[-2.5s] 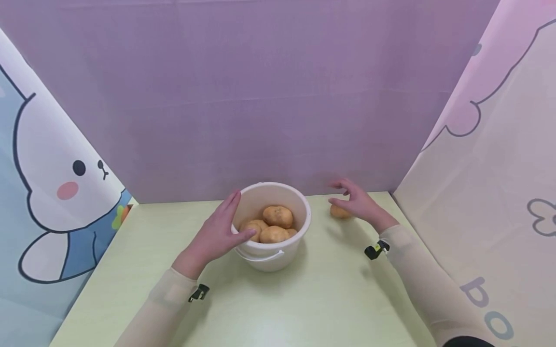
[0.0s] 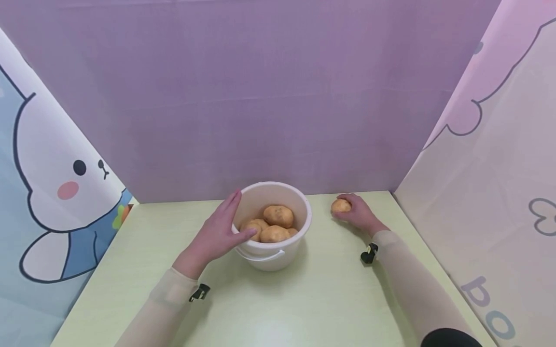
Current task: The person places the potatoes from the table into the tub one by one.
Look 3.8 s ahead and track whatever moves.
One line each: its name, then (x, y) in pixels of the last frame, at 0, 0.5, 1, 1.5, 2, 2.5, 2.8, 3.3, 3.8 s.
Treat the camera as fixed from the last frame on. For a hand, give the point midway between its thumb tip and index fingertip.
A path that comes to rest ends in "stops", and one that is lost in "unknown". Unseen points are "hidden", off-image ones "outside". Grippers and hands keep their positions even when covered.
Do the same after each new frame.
small round potato: (341, 206) (342, 205) (341, 203) (338, 199) (335, 195) (331, 192) (329, 188) (323, 186) (312, 184)
right hand: (334, 206) (335, 206) (333, 203) (329, 200) (325, 195) (321, 192) (319, 190) (313, 187) (302, 188)

